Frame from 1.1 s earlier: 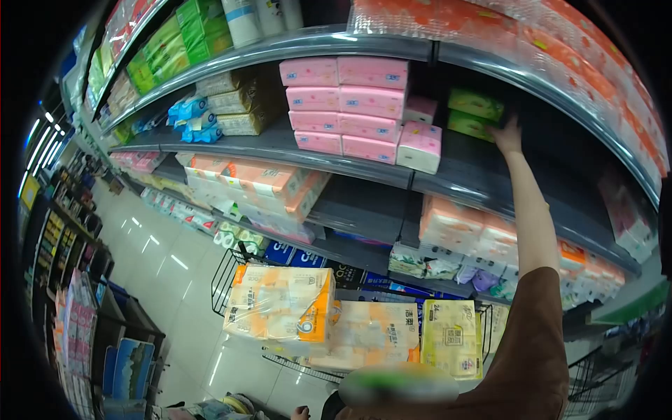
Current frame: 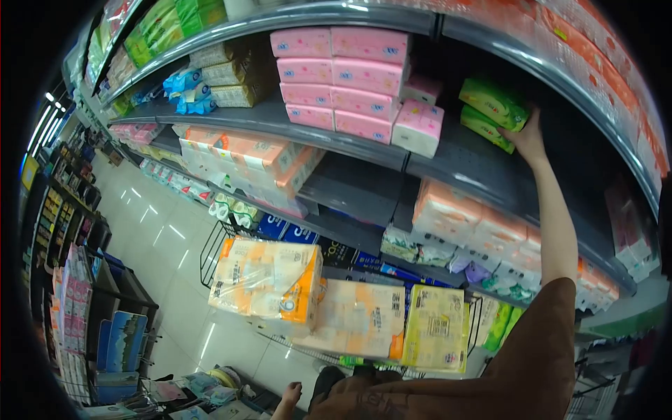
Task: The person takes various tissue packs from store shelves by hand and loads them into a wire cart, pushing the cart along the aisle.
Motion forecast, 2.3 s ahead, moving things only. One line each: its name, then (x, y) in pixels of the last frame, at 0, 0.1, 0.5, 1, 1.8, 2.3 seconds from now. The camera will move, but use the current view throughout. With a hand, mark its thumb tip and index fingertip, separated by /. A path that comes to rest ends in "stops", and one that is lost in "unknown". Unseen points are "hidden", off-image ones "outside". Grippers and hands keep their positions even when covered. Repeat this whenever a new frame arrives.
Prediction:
green tissue pack: (494, 103) (512, 116) (572, 229) (371, 378) (303, 395) (393, 350)
green tissue pack: (487, 129) (504, 147) (553, 260) (477, 293) (318, 327) (317, 324)
left hand: (300, 384)/(300, 384) (302, 383)/(303, 385) (302, 372)/(302, 374) (322, 407)/(340, 372) (266, 406)/(289, 379) (291, 386)/(320, 377)
right hand: (503, 127)/(527, 103) (524, 147)/(547, 119) (575, 262)/(594, 244) (405, 395)/(416, 376) (341, 357)/(350, 334) (404, 371)/(430, 355)

